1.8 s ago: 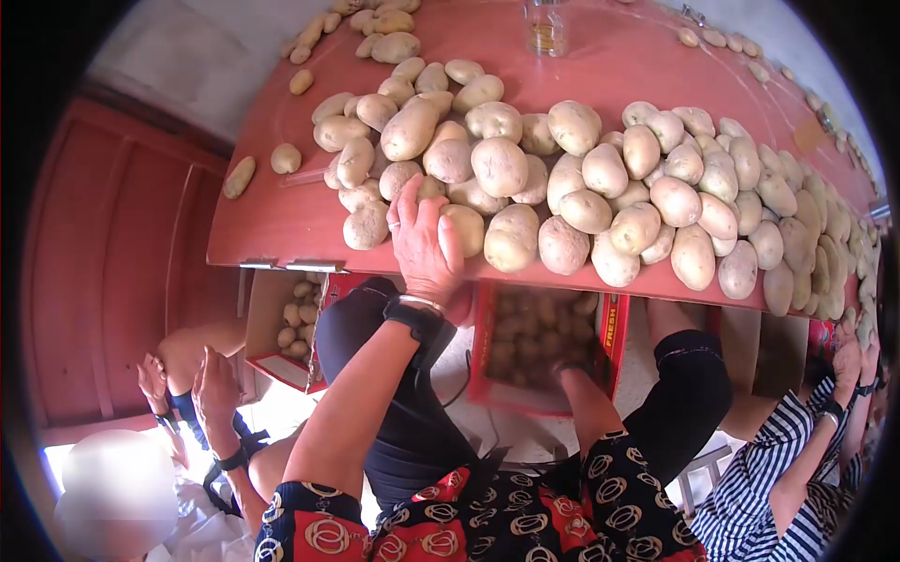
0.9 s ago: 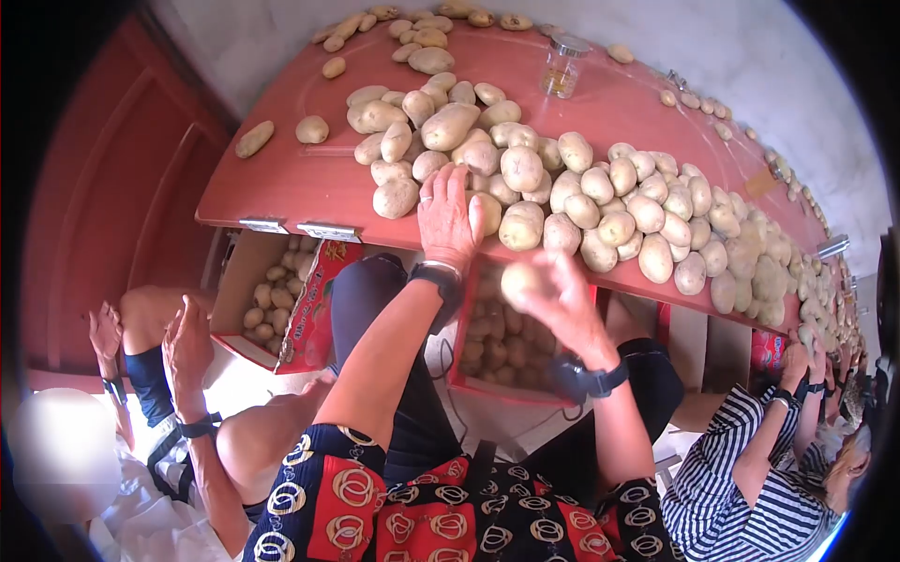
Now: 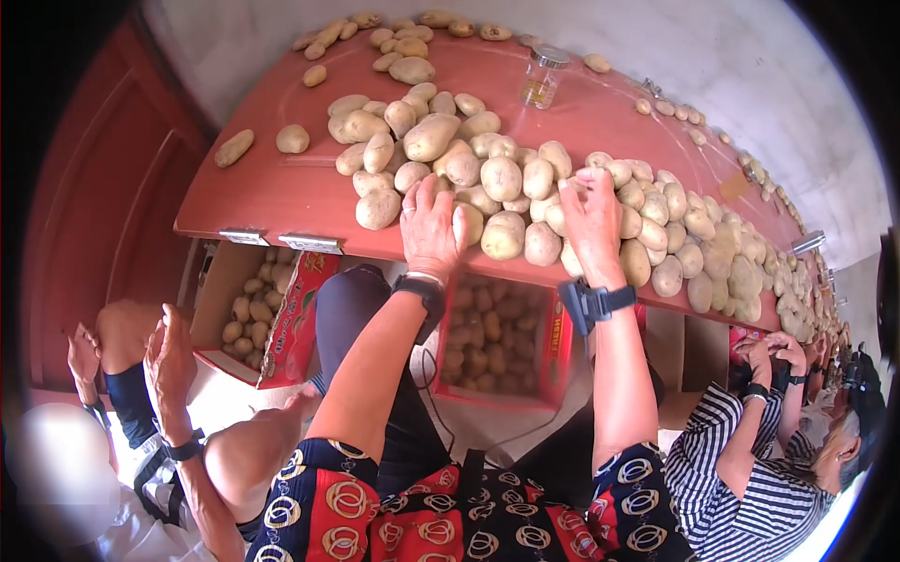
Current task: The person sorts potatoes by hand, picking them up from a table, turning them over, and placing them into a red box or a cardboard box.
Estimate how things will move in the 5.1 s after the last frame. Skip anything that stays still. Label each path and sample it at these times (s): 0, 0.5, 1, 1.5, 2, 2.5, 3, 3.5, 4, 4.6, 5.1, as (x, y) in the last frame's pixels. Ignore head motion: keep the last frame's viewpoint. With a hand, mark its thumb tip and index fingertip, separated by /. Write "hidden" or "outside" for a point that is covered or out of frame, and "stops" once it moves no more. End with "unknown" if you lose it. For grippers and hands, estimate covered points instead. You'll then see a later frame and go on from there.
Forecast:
left hand: (459, 210)/(450, 197) (460, 205)/(452, 193) (458, 187)/(447, 179) (458, 188)/(442, 182) (458, 188)/(442, 181) (466, 198)/(452, 192) (453, 191)/(442, 184) (442, 189)/(432, 185) (441, 190)/(429, 189) (448, 193)/(437, 192) (447, 198)/(443, 185)
right hand: (563, 188)/(584, 180) (596, 321)/(599, 320) (555, 360)/(559, 357) (553, 359)/(556, 357) (555, 359)/(558, 356) (541, 344)/(551, 329) (572, 302)/(575, 283) (627, 255)/(641, 242) (641, 248)/(651, 238) (661, 240)/(674, 235) (672, 215)/(676, 208)

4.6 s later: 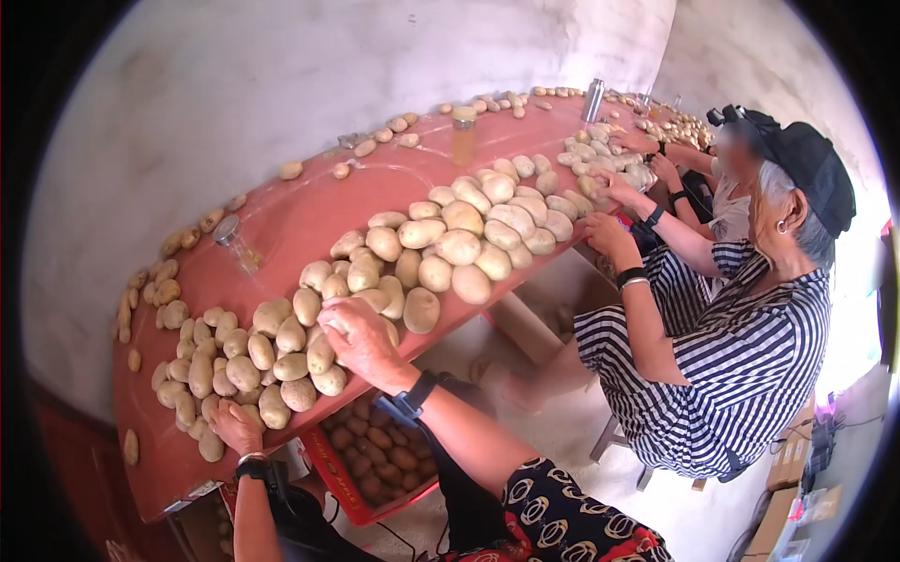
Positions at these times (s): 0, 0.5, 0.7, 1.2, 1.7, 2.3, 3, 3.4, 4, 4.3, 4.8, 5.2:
yellowish oval potato: (321, 351) (321, 351) (321, 351) (321, 351) (321, 351) (321, 351) (319, 357) (321, 356) (342, 307) (343, 350) (350, 437) hidden
left hand: (232, 404)/(231, 404) (233, 408)/(226, 401) (223, 414)/(218, 404) (224, 421)/(215, 403) (221, 409)/(213, 394) (236, 375)/(231, 360) (270, 372)/(267, 357) (277, 371)/(271, 354) (298, 374)/(279, 348) stops
right hand: (329, 328)/(326, 319) (337, 289)/(331, 283) (350, 287)/(344, 281) (320, 329)/(314, 323) (285, 351)/(285, 346) (313, 315)/(308, 310) (331, 358)/(306, 345) (318, 354)/(304, 347) (329, 295)/(318, 298) (317, 315)/(316, 341) (311, 417)/(326, 412) (339, 282)/(333, 280)

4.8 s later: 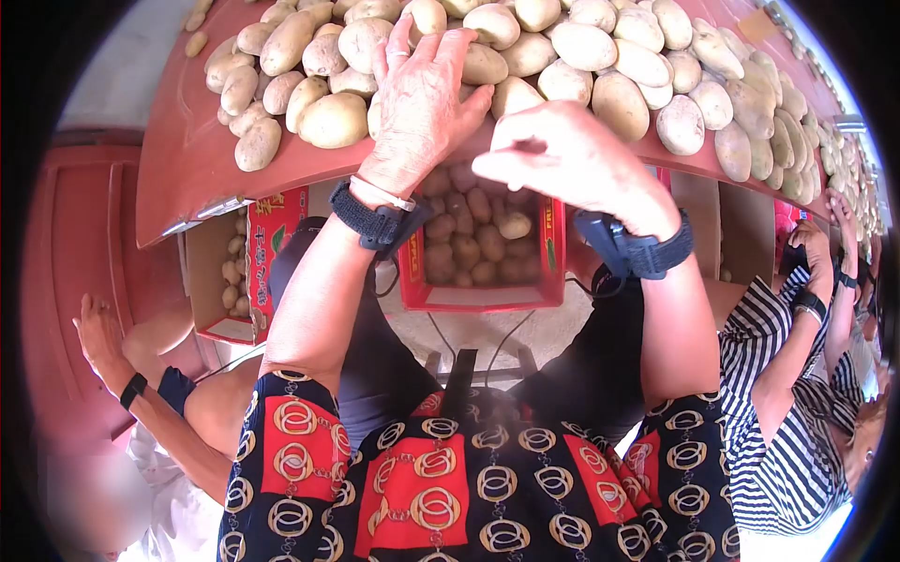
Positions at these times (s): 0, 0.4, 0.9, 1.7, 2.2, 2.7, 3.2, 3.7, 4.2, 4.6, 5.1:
round pale potato: (584, 45) (584, 45) (584, 45) (576, 43) (623, 36) (679, 82) (526, 199) hidden hidden hidden hidden
long pale potato: (641, 62) (641, 62) (641, 62) (641, 62) (641, 62) (641, 62) (641, 62) (641, 62) (627, 66) (624, 60) (658, 41)
right hand: (483, 165)/(507, 169) (688, 25)/(672, 13) (697, 24)/(679, 18) (567, 60)/(574, 20) (670, 19)/outside (720, 44)/(688, 34) (495, 212)/(494, 197) (520, 108)/(524, 101) (635, 75)/(653, 54) (623, 76)/(642, 46) (674, 21)/(655, 16)

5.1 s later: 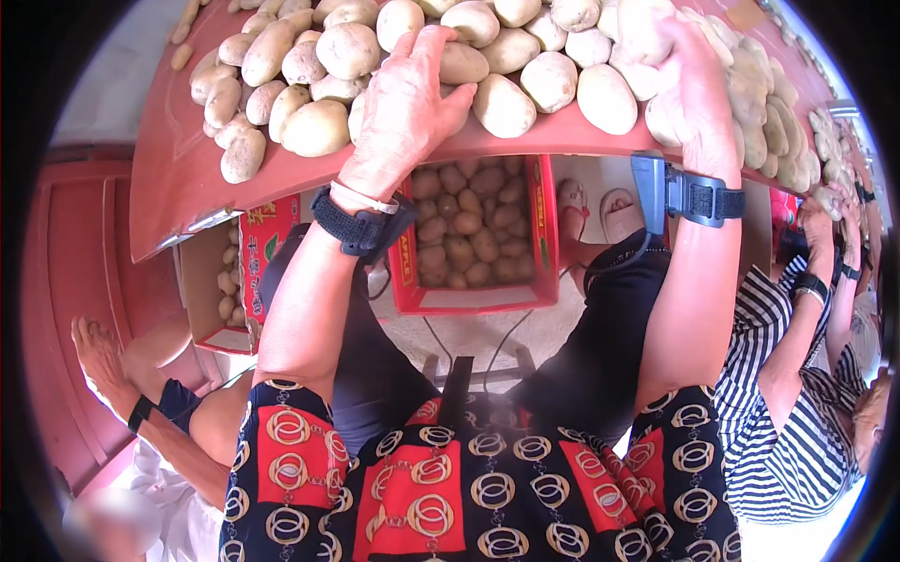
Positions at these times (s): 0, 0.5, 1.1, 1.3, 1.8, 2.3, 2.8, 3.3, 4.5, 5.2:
long pale potato: (644, 28) (645, 69) (560, 163) (516, 192) hidden hidden hidden hidden hidden hidden
long tan potato: (458, 63) (458, 63) (458, 63) (458, 63) (458, 63) (458, 63) (448, 51) (520, 186) hidden hidden
small pale potato: (470, 22) (470, 22) (470, 22) (470, 22) (470, 22) (470, 22) (470, 22) (470, 22) hidden (511, 185)
left hand: (470, 83)/(452, 36) (471, 87)/(453, 40) (474, 86)/(457, 37) (472, 87)/(457, 37) (477, 84)/(463, 35) (468, 85)/(458, 40) (465, 49)/(441, 38) (536, 155)/(516, 136) (480, 46)/(497, 7) (527, 196)/(520, 154)
right hand: (659, 7)/(639, 2) (667, 2)/(642, 7) (514, 84)/(503, 124) (501, 95)/(506, 127) outside outside (714, 8)/(680, 3) (717, 26)/(682, 25) (720, 24)/(687, 21) (713, 17)/(669, 11)

